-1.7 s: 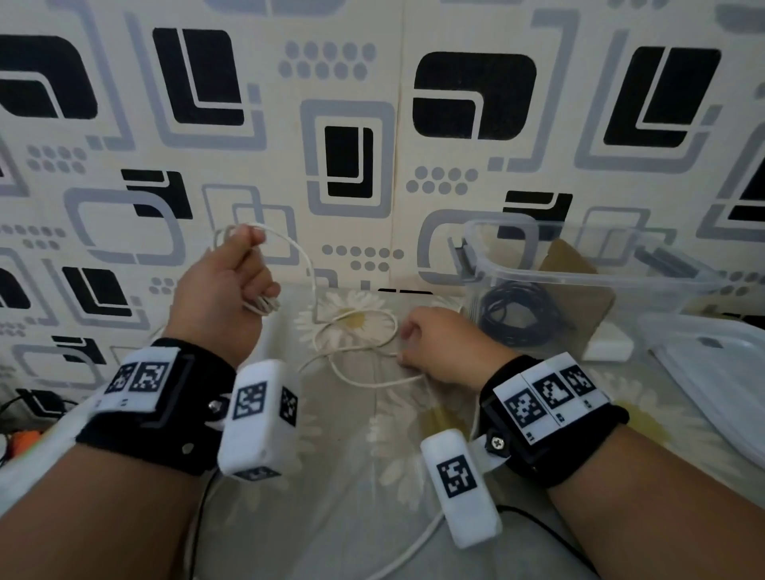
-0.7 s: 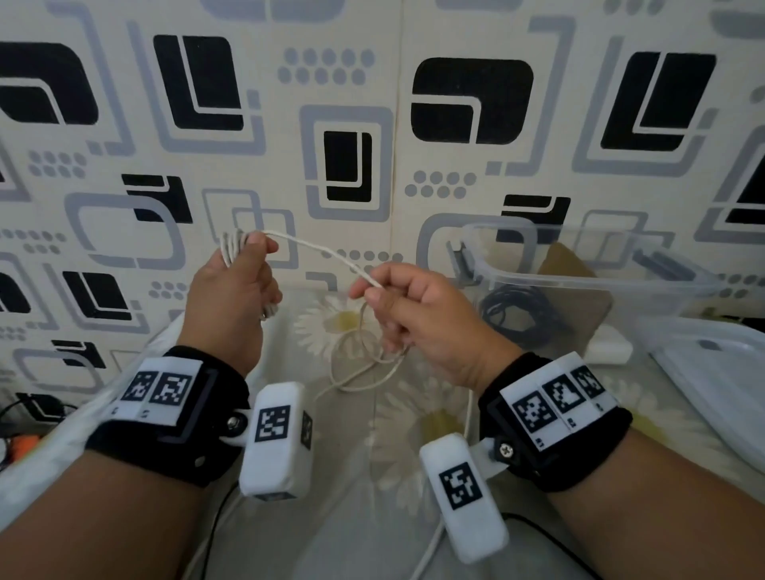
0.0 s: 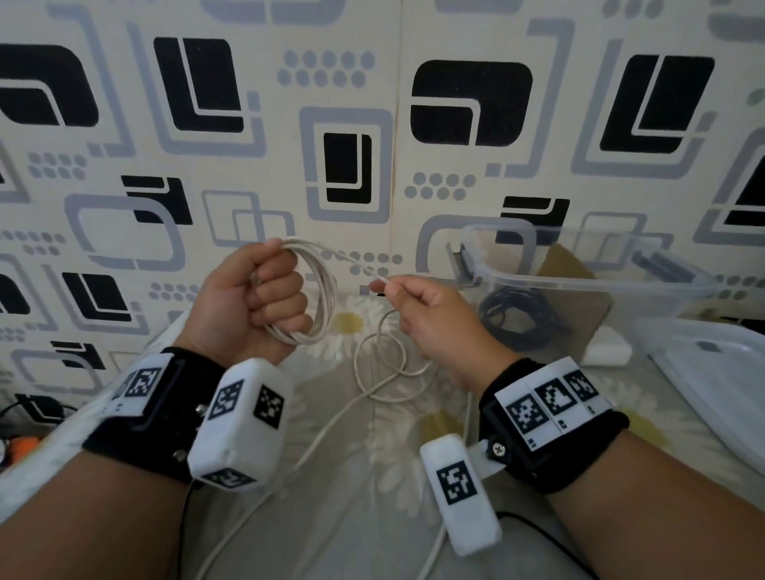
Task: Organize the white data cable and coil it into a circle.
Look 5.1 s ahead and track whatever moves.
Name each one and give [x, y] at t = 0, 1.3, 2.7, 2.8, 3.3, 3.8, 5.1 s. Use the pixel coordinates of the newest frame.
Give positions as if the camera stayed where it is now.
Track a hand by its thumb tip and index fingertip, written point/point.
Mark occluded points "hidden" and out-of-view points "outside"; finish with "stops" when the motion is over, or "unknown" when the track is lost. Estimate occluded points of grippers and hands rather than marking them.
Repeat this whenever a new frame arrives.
white data cable: [305, 293] [274, 283] [323, 317] [323, 316] [311, 298] [284, 277] [303, 300]
left hand: [287, 243]/[264, 278] [231, 236]/[222, 265] [318, 262]/[294, 298] [332, 276]/[299, 296] [278, 232]/[276, 274] [231, 227]/[237, 261] [301, 252]/[318, 273]
right hand: [393, 280]/[371, 281] [381, 342]/[360, 345] [424, 263]/[402, 276] [421, 265]/[398, 282] [386, 307]/[372, 325] [375, 317]/[367, 335] [353, 361]/[325, 349]

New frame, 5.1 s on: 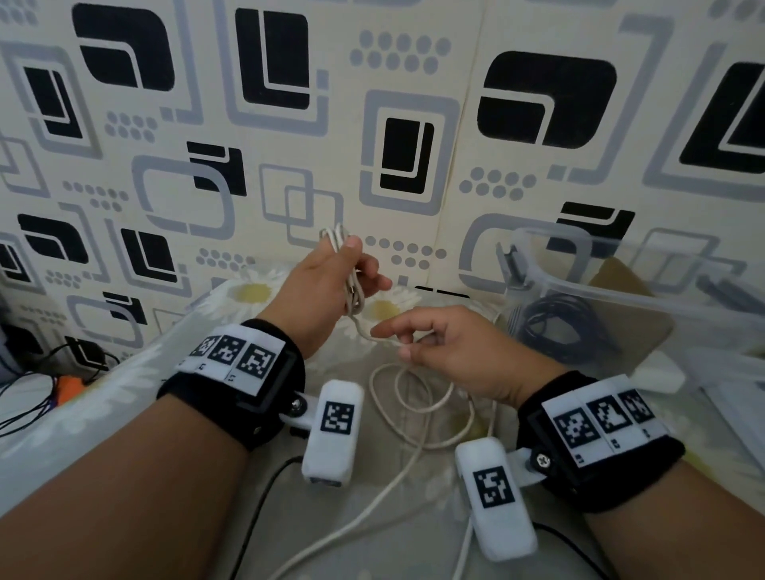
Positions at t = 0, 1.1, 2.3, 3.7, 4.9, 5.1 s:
white data cable: [351, 281] [392, 304] [292, 236] [356, 253] [372, 252] [361, 242]
left hand: [355, 233]/[368, 256] [429, 309]/[406, 315] [319, 213]/[310, 249] [380, 248]/[352, 275] [334, 177]/[341, 236] [303, 173]/[317, 223]
right hand: [392, 348]/[367, 331] [415, 293]/[438, 299] [597, 142]/[560, 130] [455, 208]/[445, 233] [482, 224]/[477, 235] [438, 265]/[435, 274]

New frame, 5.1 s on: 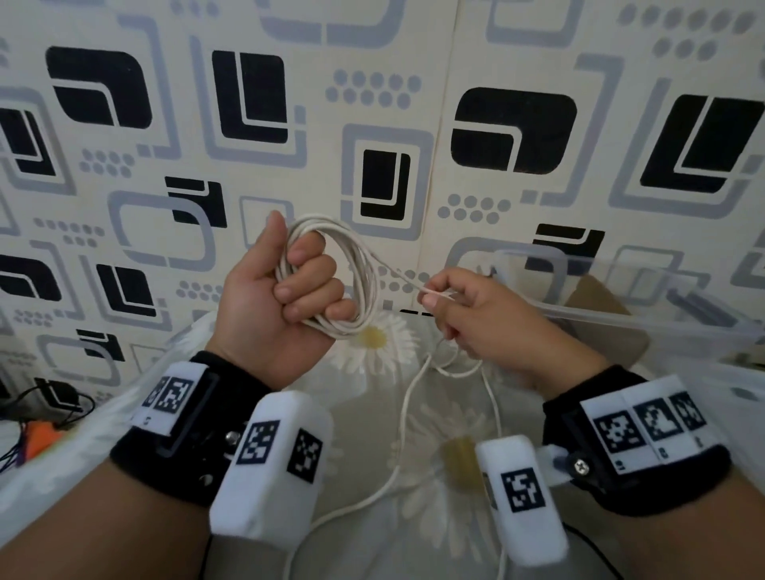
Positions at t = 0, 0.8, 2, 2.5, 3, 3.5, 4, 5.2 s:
white data cable: [344, 275] [297, 277] [374, 314] [410, 311] [429, 216] [403, 242] [471, 226] [365, 195]
left hand: [284, 211]/[299, 261] [244, 232]/[255, 254] [386, 270]/[387, 328] [434, 293]/[425, 333] [402, 126]/[417, 178] [398, 180]/[402, 228] [479, 191]/[454, 253] [313, 149]/[315, 178]
right hand: [421, 294]/[419, 302] [382, 368]/[352, 344] [391, 312]/[403, 303] [417, 262]/[439, 278] [454, 213]/[448, 225] [520, 174]/[518, 210] [603, 151]/[583, 171] [463, 267]/[459, 243]

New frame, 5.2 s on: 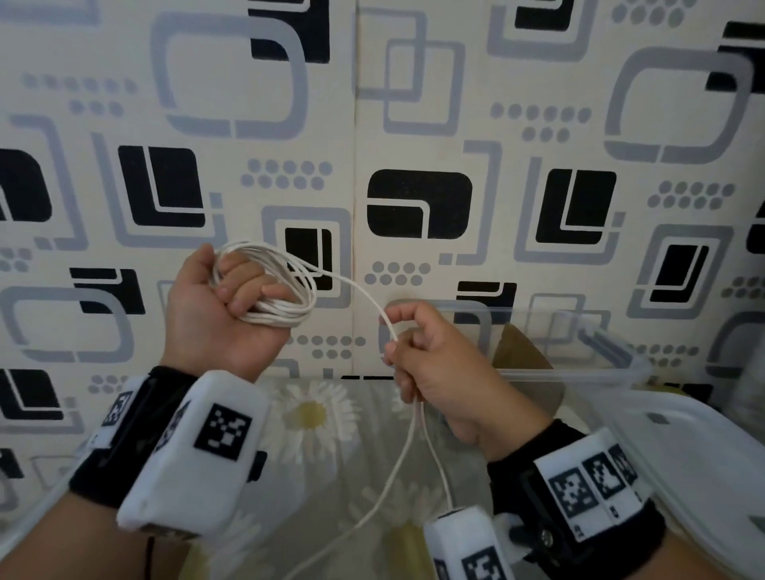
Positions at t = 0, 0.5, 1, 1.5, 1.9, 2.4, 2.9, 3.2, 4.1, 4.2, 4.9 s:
white data cable: [277, 285] [277, 313] [319, 338] [348, 322] [354, 337] [368, 348] [332, 341] [336, 327] [288, 297] [290, 299] [279, 284]
left hand: [220, 243]/[221, 275] [222, 265]/[242, 294] [320, 289]/[319, 302] [368, 298]/[371, 345] [382, 308]/[390, 373] [405, 343]/[366, 380] [339, 270]/[325, 337] [315, 248]/[304, 315] [243, 244]/[252, 278] [249, 245]/[262, 276] [230, 237]/[232, 265]
right hand: [385, 342]/[377, 320] [344, 378]/[327, 357] [349, 373]/[358, 383] [362, 372]/[383, 357] [371, 368]/[406, 355] [392, 371]/[414, 345] [400, 319]/[404, 304] [388, 309]/[411, 315] [342, 443]/[317, 348] [341, 445]/[318, 351] [467, 278]/[469, 285]

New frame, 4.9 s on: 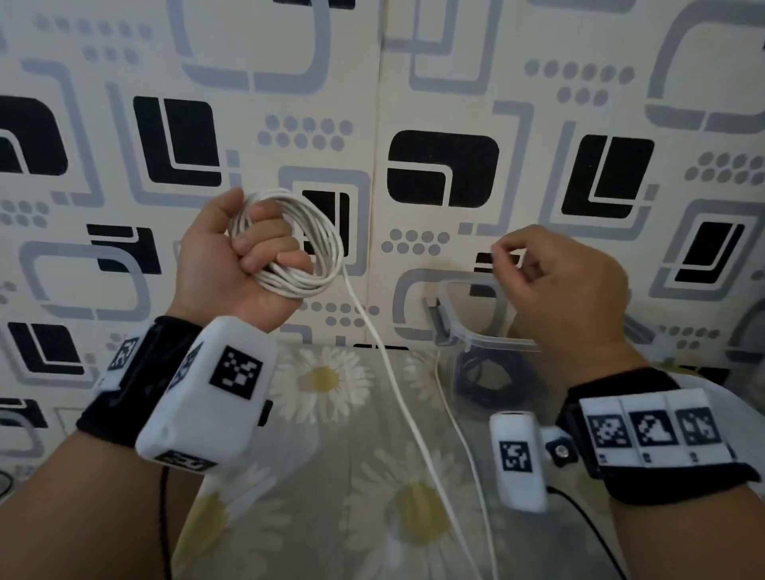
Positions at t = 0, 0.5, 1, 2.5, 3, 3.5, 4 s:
white data cable: [299, 243] [296, 245] [293, 248] [389, 337] [399, 312] [409, 318] [407, 350]
left hand: [250, 192]/[253, 219] [256, 191]/[268, 223] [241, 191]/[256, 222] [410, 276]/[376, 324] [380, 231]/[376, 294] [402, 237]/[415, 297] [417, 229]/[443, 306]
right hand: [493, 244]/[494, 252] [375, 367]/[381, 340] [374, 379]/[324, 358] [405, 286]/[416, 290] [435, 234]/[388, 274] [440, 219]/[408, 280] [425, 246]/[407, 281]

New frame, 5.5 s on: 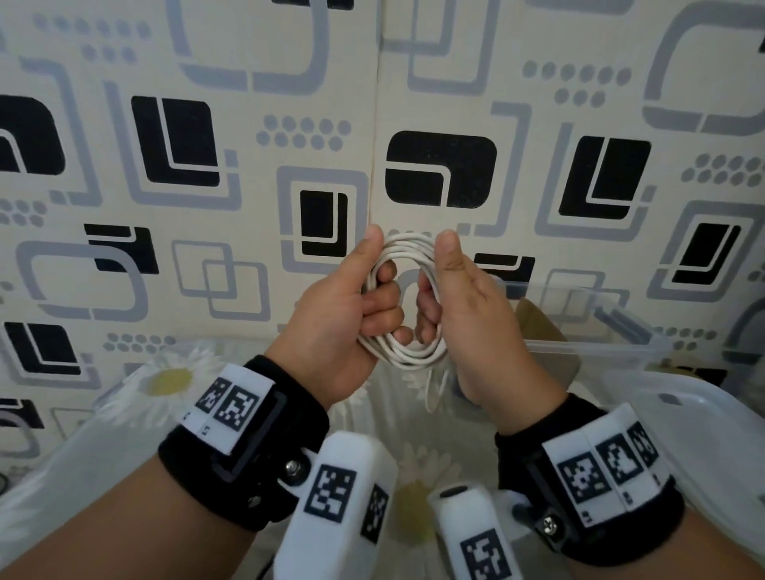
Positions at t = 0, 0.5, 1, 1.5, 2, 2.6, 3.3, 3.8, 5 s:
white data cable: [405, 303] [315, 243] [304, 237] [297, 234] [294, 243] [289, 249] [335, 266] [366, 282] [397, 327]
left hand: [379, 224]/[389, 276] [253, 190]/[276, 232] [232, 197]/[259, 228] [223, 194]/[252, 225] [220, 206]/[243, 237] [216, 208]/[243, 242] [281, 208]/[304, 249] [363, 232]/[357, 269] [410, 264]/[410, 297]
right hand: [447, 229]/[413, 284] [380, 306]/[384, 296] [410, 281]/[406, 276] [406, 291]/[392, 277] [380, 337]/[351, 331] [355, 361]/[341, 359] [372, 317]/[376, 368] [358, 325]/[362, 379] [415, 282]/[402, 269]

